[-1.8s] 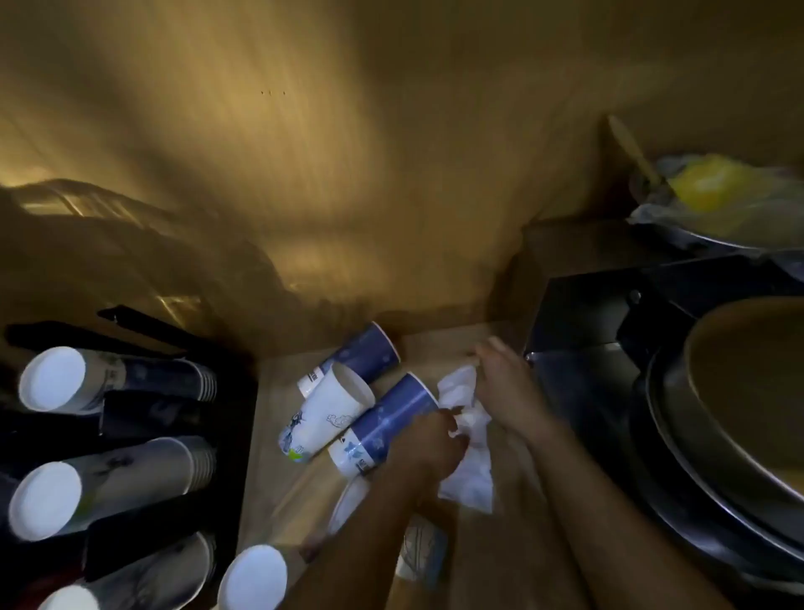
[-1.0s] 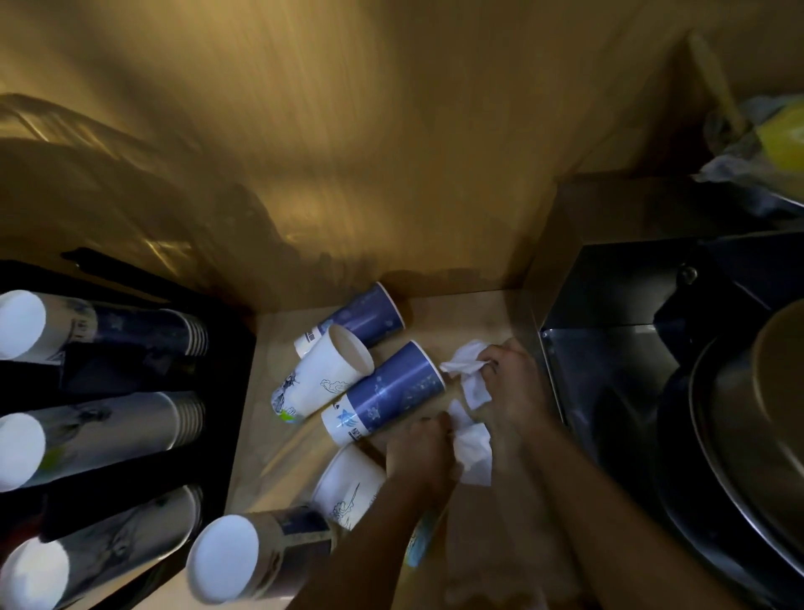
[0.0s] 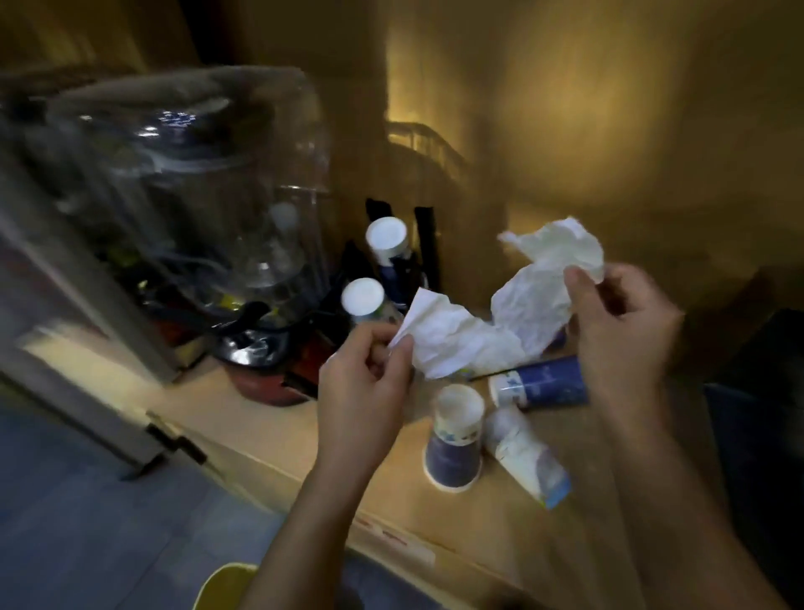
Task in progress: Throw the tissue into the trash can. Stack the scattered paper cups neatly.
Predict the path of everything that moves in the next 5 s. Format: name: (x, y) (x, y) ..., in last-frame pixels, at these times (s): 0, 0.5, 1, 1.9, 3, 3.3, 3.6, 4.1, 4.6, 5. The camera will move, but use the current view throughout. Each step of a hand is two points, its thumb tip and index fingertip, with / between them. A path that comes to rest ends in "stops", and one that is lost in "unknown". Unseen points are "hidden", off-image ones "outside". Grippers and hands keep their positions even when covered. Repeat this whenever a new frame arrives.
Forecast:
small white tissue: (446, 337) (117, 462) outside outside hidden hidden hidden hidden hidden hidden
large crumpled white tissue: (546, 279) (168, 352) (174, 527) outside hidden hidden hidden hidden hidden hidden
left hand: (408, 336)/(411, 345) (46, 500)/(50, 510) outside outside (193, 315)/(197, 296) (383, 269)/(384, 247) (505, 263)/(496, 251) (501, 293)/(494, 291) (481, 324)/(474, 323) (491, 329)/(476, 303)
right hand: (569, 268)/(572, 267) (188, 345)/(187, 343) (180, 532)/(181, 527) outside/(279, 607) (201, 293)/(203, 267) (404, 249)/(408, 229) (519, 263)/(520, 246) (550, 304)/(550, 305) (532, 377)/(521, 363) (523, 387)/(510, 361)

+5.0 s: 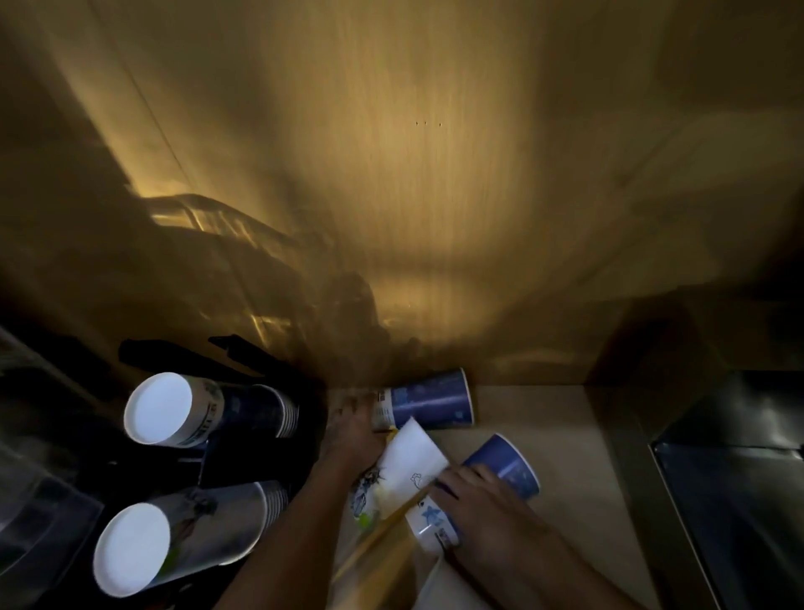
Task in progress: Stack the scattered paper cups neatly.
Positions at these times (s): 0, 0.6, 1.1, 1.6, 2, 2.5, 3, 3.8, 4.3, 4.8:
blue paper cup: (425, 402) (428, 409) (445, 375) (510, 428) (529, 505) (529, 488) (528, 519) hidden hidden hidden
blue paper cup: (477, 491) (490, 502) (508, 502) (614, 447) (650, 429) (741, 462) (647, 507) (570, 541) (583, 600) (583, 600)
white printed paper cup: (398, 475) (398, 475) (398, 475) (398, 475) (398, 475) (398, 475) (398, 475) (398, 475) (349, 499) (349, 481)
white printed paper cup: (450, 591) (450, 591) (450, 591) (450, 591) (450, 591) (450, 591) (450, 591) (450, 591) (514, 597) (497, 573)
left hand: (394, 428)/(370, 391) (393, 443)/(376, 404) (429, 381)/(402, 335) (505, 434)/(487, 364) (528, 498)/(517, 440) (549, 483)/(517, 422) (539, 500)/(510, 428) (519, 494)/(502, 442) (375, 454)/(359, 436) (358, 504)/(337, 431)
right hand: (451, 521)/(427, 480) (462, 571)/(445, 537) (479, 556)/(465, 507) (573, 418)/(616, 391) (603, 412)/(699, 350) (624, 416)/(772, 347) (559, 451)/(620, 382) (514, 490)/(542, 426) (507, 579)/(522, 542) outside/(513, 543)

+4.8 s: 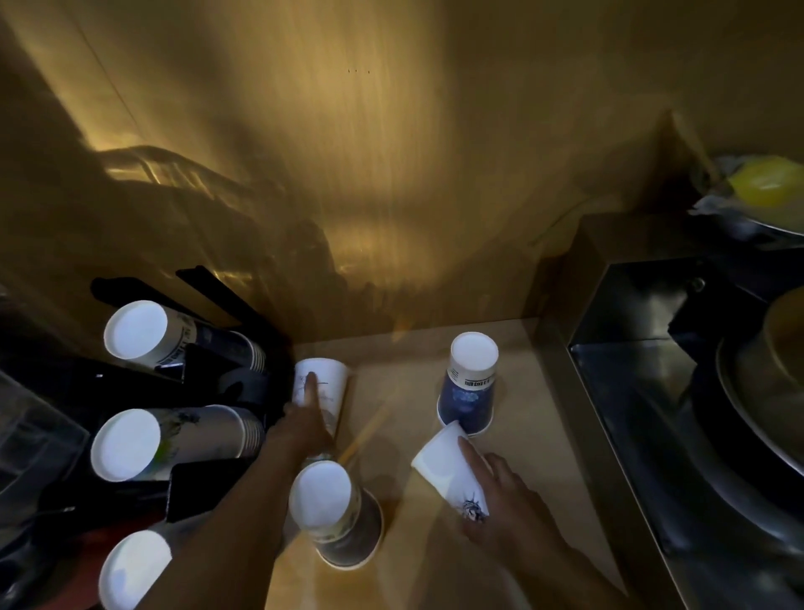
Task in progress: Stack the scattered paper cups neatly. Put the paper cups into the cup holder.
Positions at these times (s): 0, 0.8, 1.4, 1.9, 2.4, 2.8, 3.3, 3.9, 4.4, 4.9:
white printed paper cup: (318, 400) (281, 341) hidden (465, 568) (454, 559) (456, 577) hidden hidden hidden hidden
white printed paper cup: (455, 474) (423, 458) (489, 436) (525, 444) (516, 468) (474, 503) (454, 465) (449, 441) (411, 551) (411, 551)
stack of tall blue paper cups: (335, 514) (335, 514) (335, 514) (335, 514) (335, 514) (335, 514) (335, 514) (335, 514) (335, 514) (338, 555)
left hand: (329, 431)/(305, 372) (353, 330)/(265, 250) (426, 463)/(357, 388) (455, 464)/(410, 408) (469, 480)/(432, 428) (480, 475)/(439, 425) (475, 474)/(445, 432) (449, 441)/(421, 413) (323, 386)/(316, 383) (323, 535)/(332, 524)
right hand: (455, 513)/(461, 433) (440, 472)/(458, 418) (471, 404)/(505, 357) (494, 415)/(521, 371) (502, 405)/(527, 368) (475, 423)/(488, 382) (446, 465)/(449, 425) (432, 425)/(434, 394) (378, 428)/(370, 423) (343, 514)/(356, 519)

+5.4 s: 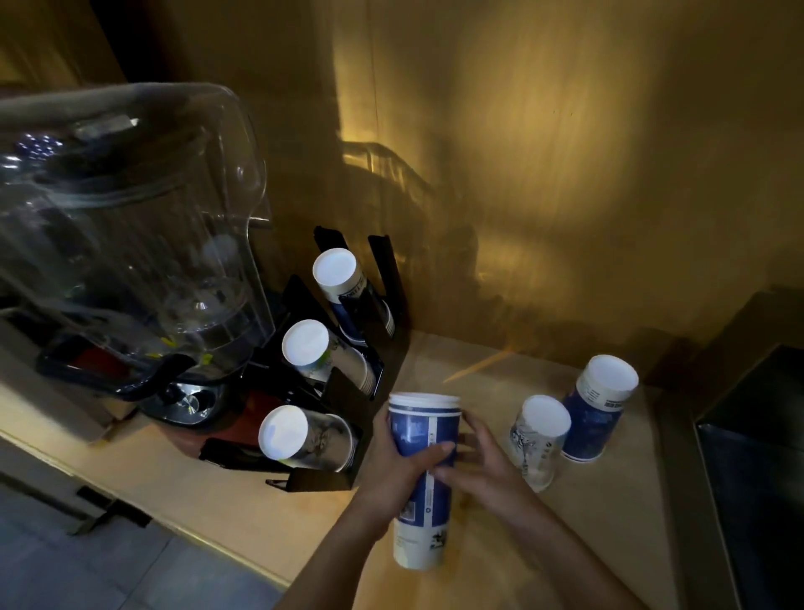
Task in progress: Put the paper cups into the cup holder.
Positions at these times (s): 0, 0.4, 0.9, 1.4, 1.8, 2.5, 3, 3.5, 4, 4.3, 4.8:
stack of tall blue paper cups: (422, 480) (424, 375) (426, 441) (429, 473) (434, 477) (451, 472) (465, 493) (483, 470) (456, 491) (453, 503) (419, 448)
white Statue of Liberty paper cup: (423, 399) (432, 335) (444, 340) (467, 339) (469, 347) (571, 374) (526, 458) stops
left hand: (455, 450)/(415, 401) (466, 401)/(395, 317) (474, 420)/(416, 329) (468, 456)/(421, 359) (482, 460)/(432, 361) (494, 467)/(444, 377) (509, 488)/(461, 401) (525, 464)/(480, 383) (491, 459)/(477, 400) (474, 473)/(485, 431) (399, 357)/(420, 344)
right hand: (429, 471)/(454, 408) (463, 346)/(449, 342) (468, 335)/(459, 352) (521, 309)/(513, 308) (497, 371)/(472, 315) (531, 406)/(578, 371) (546, 484)/(553, 464) (538, 399)/(530, 393) (502, 392)/(498, 407) (508, 402)/(498, 413) (479, 394)/(474, 335)

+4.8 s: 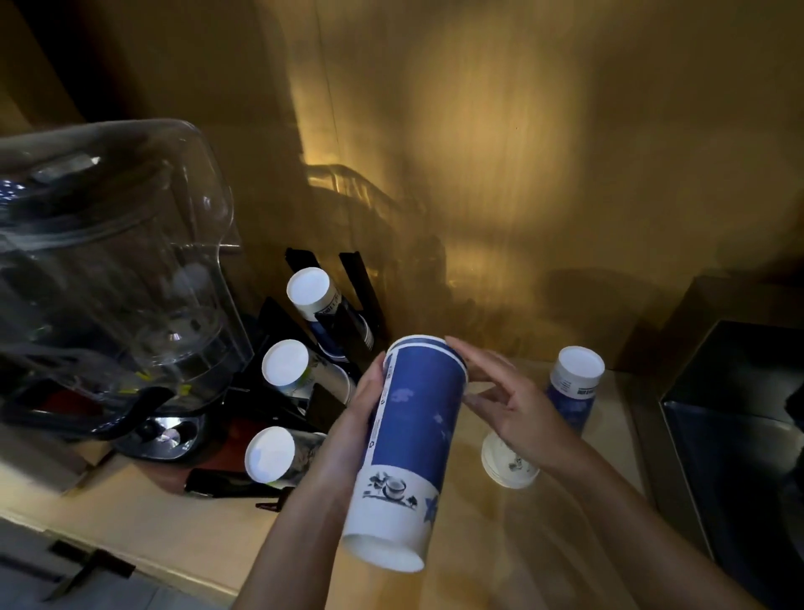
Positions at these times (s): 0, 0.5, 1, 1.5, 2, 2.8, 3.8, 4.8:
stack of tall blue paper cups: (406, 453) (382, 269) (305, 232) (320, 295) (321, 294) (323, 307) stops
white Statue of Liberty paper cup: (510, 458) (510, 458) (510, 458) (510, 458) (510, 458) (515, 442) (458, 404) (282, 321)
left hand: (378, 366)/(398, 352) (283, 285)/(337, 283) (243, 246)/(283, 251) (298, 289)/(295, 264) (305, 281)/(298, 256) (472, 385)/(478, 386) (428, 413)/(444, 416) (223, 303)/(281, 306)
right hand: (457, 393)/(446, 338) (361, 341)/(384, 282) (288, 276)/(313, 231) (295, 305)/(311, 275) (314, 302)/(334, 268) (496, 386)/(520, 357) (449, 388)/(478, 337) (248, 333)/(277, 257)

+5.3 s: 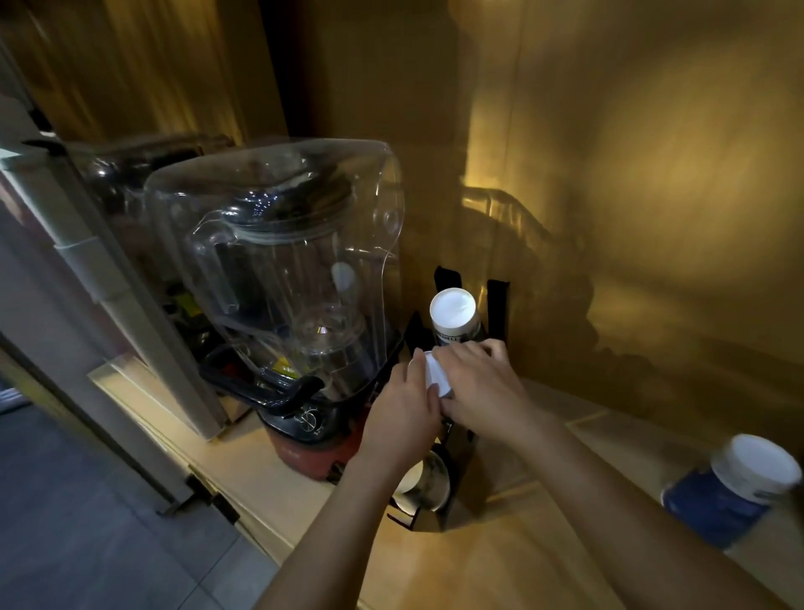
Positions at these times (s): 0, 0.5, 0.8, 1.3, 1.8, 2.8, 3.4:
blue paper cup: (729, 493) (729, 493) (729, 493) (755, 507) (704, 484) (502, 245) (465, 296)
white Statue of Liberty paper cup: (435, 376) (439, 394) stops
left hand: (433, 379)/(419, 342) (602, 373)/(578, 338) (719, 440)/(681, 407) (758, 473)/(750, 455) (648, 475)/(646, 498) (441, 268)/(460, 273) (445, 277)/(441, 263)
right hand: (429, 384)/(429, 345) (590, 387)/(577, 356) (721, 437)/(743, 408) (730, 485)/(758, 457) (680, 467)/(715, 427) (495, 237)/(533, 177) (449, 291)/(468, 249)

